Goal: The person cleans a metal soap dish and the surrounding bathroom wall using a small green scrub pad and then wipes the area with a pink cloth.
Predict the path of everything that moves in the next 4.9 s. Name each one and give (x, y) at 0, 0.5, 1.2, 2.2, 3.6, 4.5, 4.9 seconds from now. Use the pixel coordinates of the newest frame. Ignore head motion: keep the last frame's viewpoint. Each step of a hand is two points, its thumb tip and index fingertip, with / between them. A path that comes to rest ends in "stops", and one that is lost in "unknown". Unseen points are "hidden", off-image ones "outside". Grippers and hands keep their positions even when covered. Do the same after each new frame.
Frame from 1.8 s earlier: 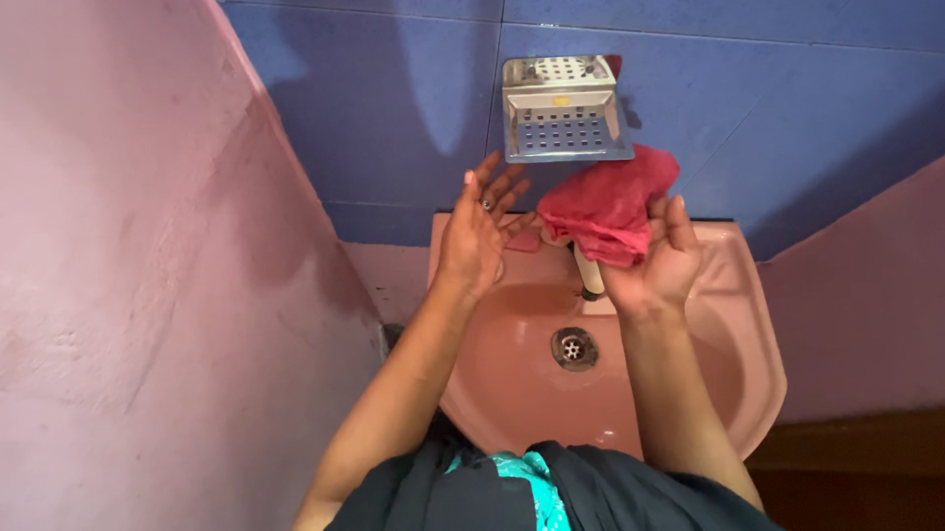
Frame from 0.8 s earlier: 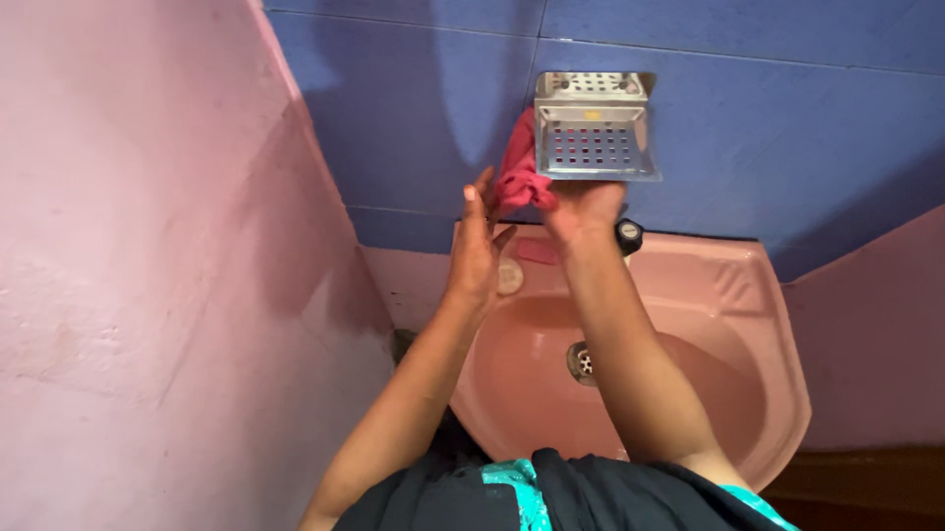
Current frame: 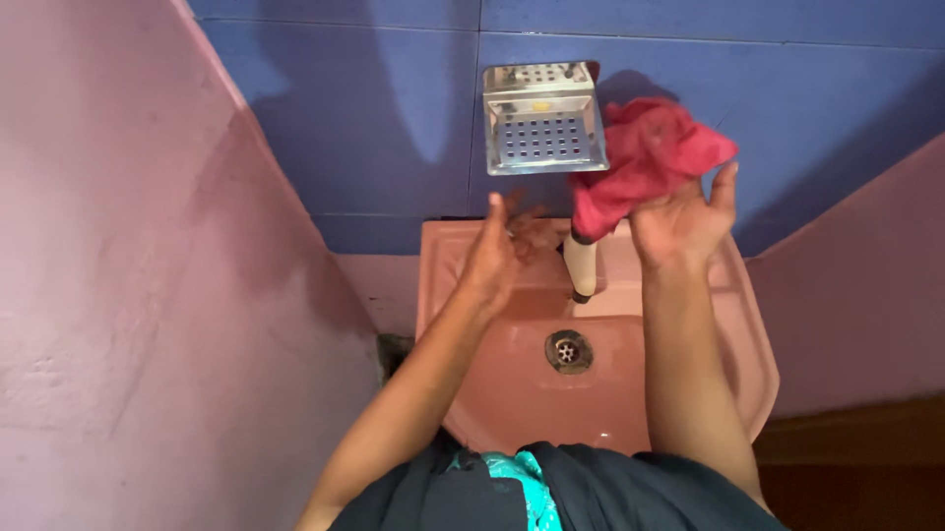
pink cloth: (644, 159) (521, 293) (478, 329) (468, 330) stops
thin pink soap bar: (514, 244) (514, 244) (514, 244) hidden hidden (542, 109) (546, 115)
left hand: (492, 196)/(526, 190) (518, 278)/(532, 275) (462, 306)/(476, 304) (450, 309)/(463, 299) stops
right hand: (736, 161)/(685, 124) (602, 251)/(582, 229) (552, 279)/(564, 237) (505, 260)/(485, 220) (517, 263)/(506, 247) (577, 106)/(558, 79) (625, 209)/(617, 204)

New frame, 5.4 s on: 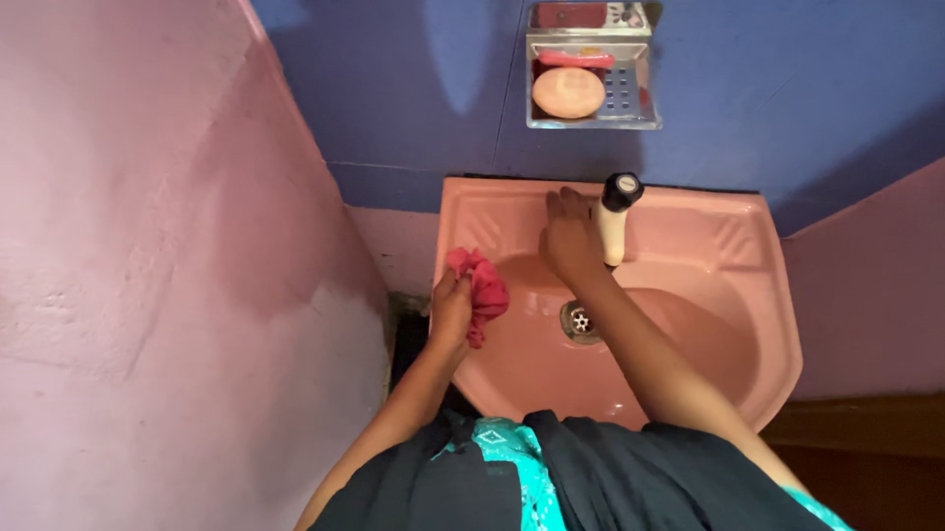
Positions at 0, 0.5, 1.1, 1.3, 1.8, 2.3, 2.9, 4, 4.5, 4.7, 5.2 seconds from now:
pink cloth: (483, 292) (485, 296) (489, 302) (495, 306) (591, 329) (649, 294) (701, 256) outside outside outside (921, 41)
left hand: (468, 274)/(479, 262) (469, 276)/(482, 268) (473, 279)/(489, 273) (482, 285)/(494, 278) (581, 301)/(583, 285) (620, 196)/(620, 179) (725, 240)/(709, 210) (772, 175)/(780, 177) (774, 178)/(778, 182) (787, 183)/(794, 187) (817, 180)/(822, 184)
right hand: (552, 227)/(553, 195) (544, 255)/(532, 232) (724, 142)/(720, 127) (668, 252)/(654, 248) (583, 311)/(570, 298) (660, 290)/(656, 271) (733, 238)/(744, 229) outside outside outside (821, 55)/outside

